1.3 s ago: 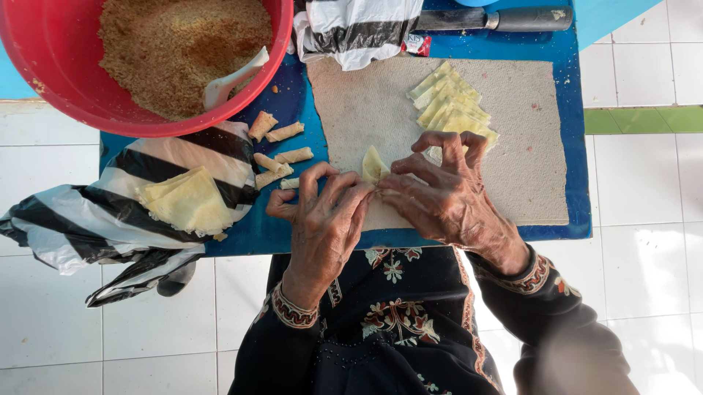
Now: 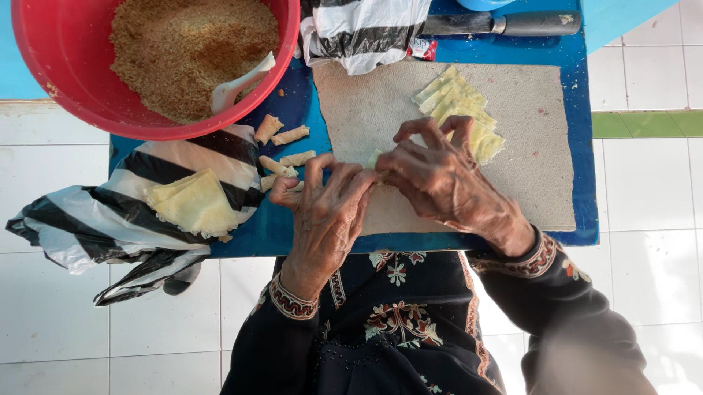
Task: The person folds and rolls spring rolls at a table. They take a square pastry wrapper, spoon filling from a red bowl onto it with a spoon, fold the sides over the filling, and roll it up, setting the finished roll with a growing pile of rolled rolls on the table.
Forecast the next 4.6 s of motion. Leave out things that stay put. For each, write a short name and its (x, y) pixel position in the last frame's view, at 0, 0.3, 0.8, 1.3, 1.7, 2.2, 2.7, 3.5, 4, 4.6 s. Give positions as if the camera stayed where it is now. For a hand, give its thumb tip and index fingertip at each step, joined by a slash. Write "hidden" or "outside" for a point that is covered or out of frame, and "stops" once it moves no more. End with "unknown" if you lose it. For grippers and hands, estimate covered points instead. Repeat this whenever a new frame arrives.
pale yellow spring roll wrapper with filling: (373, 167) (376, 166) (375, 161) (376, 160) (369, 157) (366, 137) (281, 146) stops
pale yellow pastry wrapper: hidden hidden hidden hidden hidden hidden hidden (460, 145) (474, 132) (378, 145)
left hand: (366, 191)/(372, 177) (371, 189)/(375, 175) (369, 182)/(370, 170) (360, 184)/(367, 162) (346, 181)/(341, 151) (300, 179)/(277, 149) (313, 184)/(287, 153) (428, 172)/(442, 145) (433, 176)/(441, 145) (369, 190)/(357, 147)
right hand: (387, 187)/(384, 171) (384, 181)/(385, 166) (391, 187)/(385, 165) (388, 173)/(381, 156) (385, 175)/(378, 144) (374, 144)/(365, 119) (412, 161)/(413, 152) (460, 173)/(466, 157) (506, 111)/(503, 110) (413, 163)/(396, 140)

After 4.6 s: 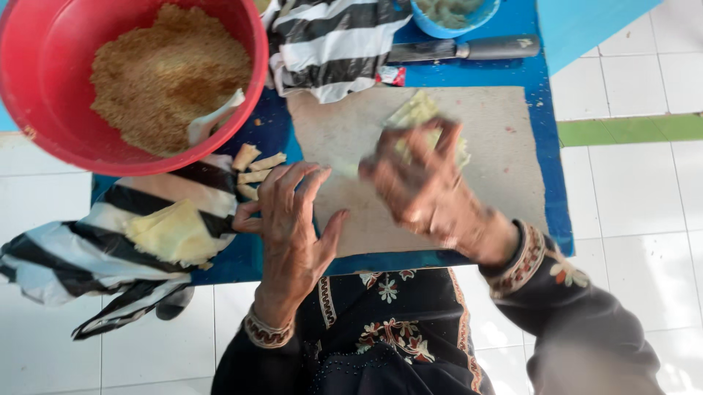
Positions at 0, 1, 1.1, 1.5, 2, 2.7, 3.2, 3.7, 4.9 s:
pale yellow pastry wrapper: (349, 169) (352, 206) stops
white plastic spoon: (214, 116) (198, 87) (170, 85) (200, 90) (245, 89) (373, 196) (369, 199) (367, 202) (380, 198)
left hand: (345, 212)/(329, 172) (336, 221)/(333, 210) (338, 221)/(333, 210) (341, 223)/(335, 211) (332, 221)/(327, 210) stops
right hand: (387, 184)/(368, 164) (231, 84)/(216, 73) (238, 86)/(195, 64) (222, 75)/(232, 78) (280, 71)/(275, 70) (400, 198)/(395, 183) (397, 207)/(391, 188) (392, 211)/(390, 192) (405, 204)/(405, 190)

